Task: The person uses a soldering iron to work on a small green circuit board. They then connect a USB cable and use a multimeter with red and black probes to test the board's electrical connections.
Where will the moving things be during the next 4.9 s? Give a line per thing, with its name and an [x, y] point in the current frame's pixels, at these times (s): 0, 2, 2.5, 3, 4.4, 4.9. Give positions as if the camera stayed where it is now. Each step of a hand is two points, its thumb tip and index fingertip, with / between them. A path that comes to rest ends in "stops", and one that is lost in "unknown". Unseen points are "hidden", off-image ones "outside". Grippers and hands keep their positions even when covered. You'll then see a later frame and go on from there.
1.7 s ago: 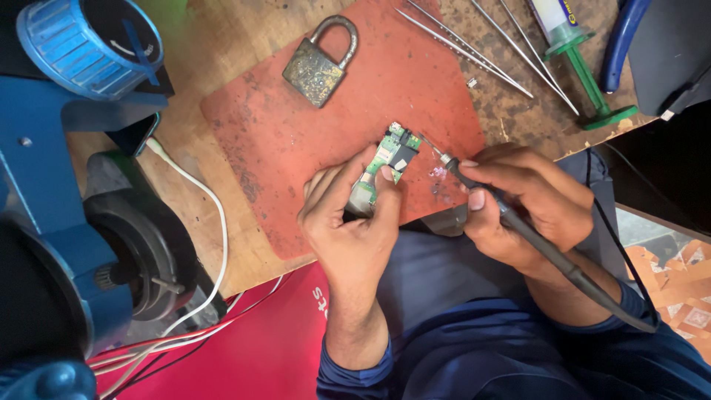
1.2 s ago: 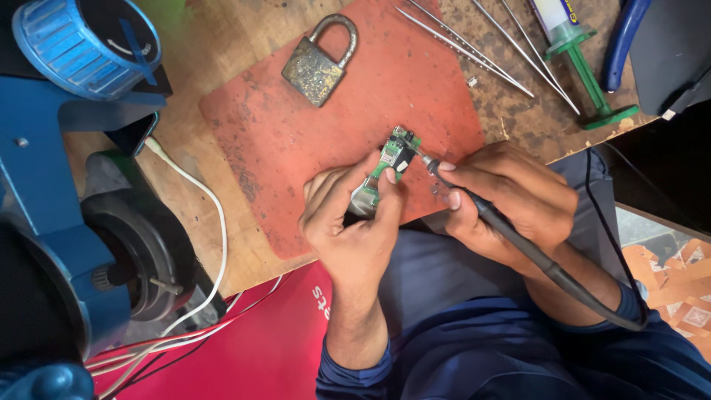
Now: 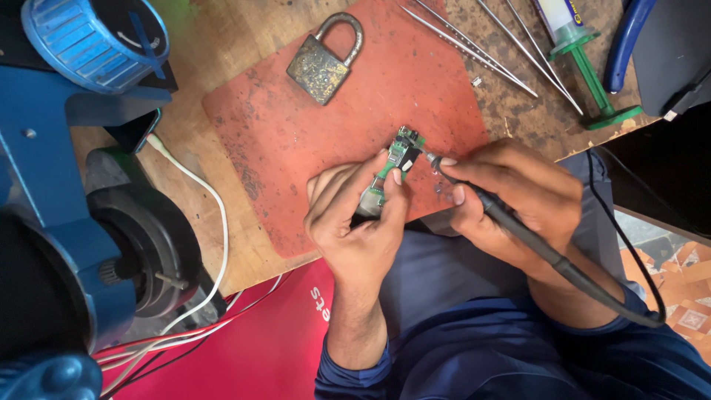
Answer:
small green circuit board: [389, 170] [397, 203] [390, 214] [382, 204] [346, 272] [346, 272]
black USB cable: [684, 97] [684, 97] [684, 97] [684, 97] [422, 153] [445, 203]
left hand: [394, 175]/[382, 155] [423, 213]/[399, 184] [406, 224]/[389, 198] [397, 225]/[381, 195] [381, 308]/[394, 276] [406, 324]/[396, 288]

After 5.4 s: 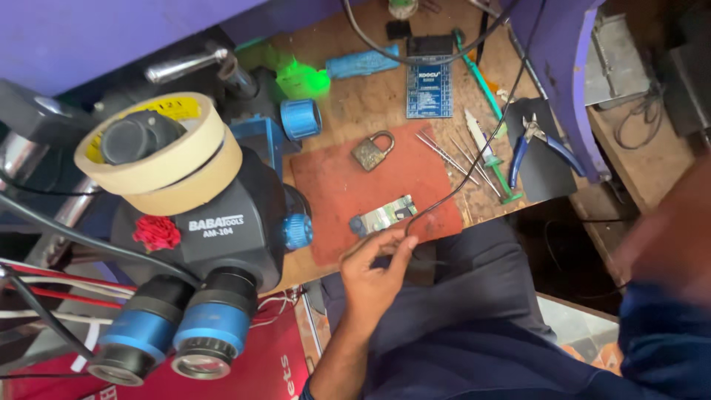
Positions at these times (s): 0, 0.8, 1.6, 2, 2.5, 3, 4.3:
small green circuit board: [383, 217] [391, 206] [402, 212] [401, 212] [403, 211] [405, 213] [400, 208]
black USB cable: [420, 216] [472, 204] [445, 194] [445, 193] [445, 192] [447, 195] [436, 189]
left hand: [410, 237]/[401, 229] [405, 219]/[396, 192] [410, 224]/[401, 201] [412, 225]/[402, 200] [412, 224]/[403, 201] [414, 227]/[406, 201] [403, 231]/[390, 195]

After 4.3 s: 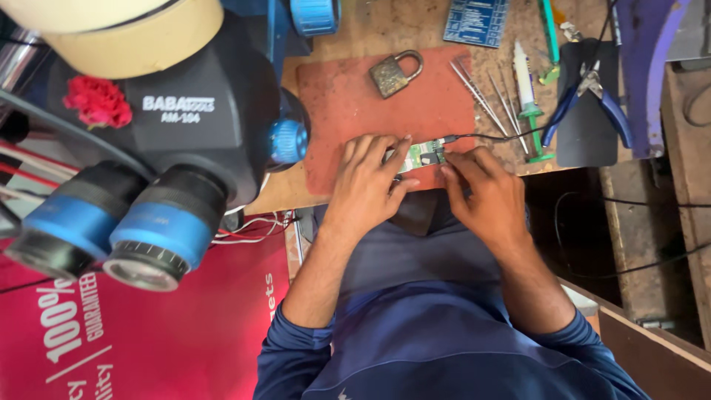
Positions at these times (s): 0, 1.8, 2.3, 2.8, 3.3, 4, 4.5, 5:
small green circuit board: [413, 157] [394, 160] stops
red multimeter probe: hidden hidden hidden [366, 278] [392, 292] [393, 254] [372, 176] [380, 182]
black multimeter probe: hidden hidden hidden [373, 307] [397, 296] [438, 246] [450, 219] [440, 214]
right hand: [446, 169]/[447, 154] [405, 234]/[404, 229] [349, 299]/[339, 268] [370, 326]/[366, 312] [420, 269]/[422, 254] [435, 247]/[438, 224] [440, 201]/[439, 183] [430, 196]/[432, 183]

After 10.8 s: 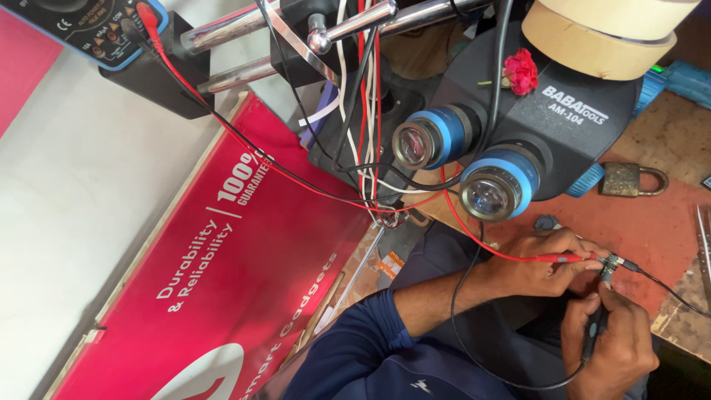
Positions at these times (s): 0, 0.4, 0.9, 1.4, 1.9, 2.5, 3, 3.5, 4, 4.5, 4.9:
red multimeter probe: [559, 259] [563, 260] [558, 262] [557, 262] [559, 265] [560, 265] [563, 266] [538, 255] [442, 280] [309, 272] hidden
black multimeter probe: [597, 314] [602, 311] [594, 311] [594, 311] [594, 314] [594, 314] [597, 315] [601, 319] [575, 321] [374, 301] hidden
left hand: [599, 266]/[579, 254] [595, 267]/[594, 254] [590, 263]/[576, 252] [588, 265]/[572, 256] [588, 267]/[572, 256] [588, 269]/[572, 257] [596, 269]/[580, 257] [574, 265]/[556, 247] [460, 284]/[458, 273] [324, 264]/[320, 257] [361, 302]/[347, 300]
right hand: [594, 303]/[603, 299] [596, 298]/[607, 289] [587, 298]/[604, 286] [588, 297]/[605, 288] [588, 297]/[605, 289] [588, 298]/[604, 288] [590, 300]/[606, 291] [593, 299]/[609, 289] [560, 308]/[580, 299] [417, 330]/[395, 302] [619, 294]/[635, 277]

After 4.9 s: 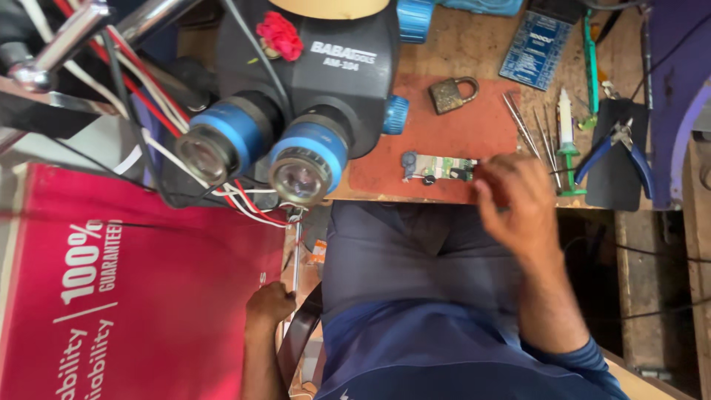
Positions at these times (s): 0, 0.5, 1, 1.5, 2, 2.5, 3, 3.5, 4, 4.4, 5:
small green circuit board: [438, 169] [438, 169] [445, 172] [449, 168] [444, 169] [411, 173] stops
black USB cable: [555, 172] [491, 161] [489, 163] [482, 165] [490, 169] [502, 140] [495, 149] stops
white power lead: [172, 156] [172, 156] [172, 156] [172, 156] [172, 156] [172, 156] [150, 249] [239, 236] [226, 233] [242, 213] [247, 212]
left hand: [300, 292]/[287, 296] [438, 207]/[433, 181] [459, 178]/[460, 150] [450, 186]/[450, 159] [452, 185]/[446, 159] [270, 198]/[258, 212] [230, 216]/[225, 212] [284, 249]/[296, 243] [282, 221]/[269, 206] [315, 201]/[301, 195] [300, 212]/[301, 214]
right hand: [480, 184]/[483, 165] [484, 169]/[486, 156] [480, 172]/[482, 156] [474, 170]/[479, 159] [479, 165]/[482, 157] [504, 152]/[496, 150] [352, 238]/[336, 225] [303, 207]/[303, 197] [321, 213]/[315, 207] [353, 232]/[343, 239] [354, 250]/[351, 259]

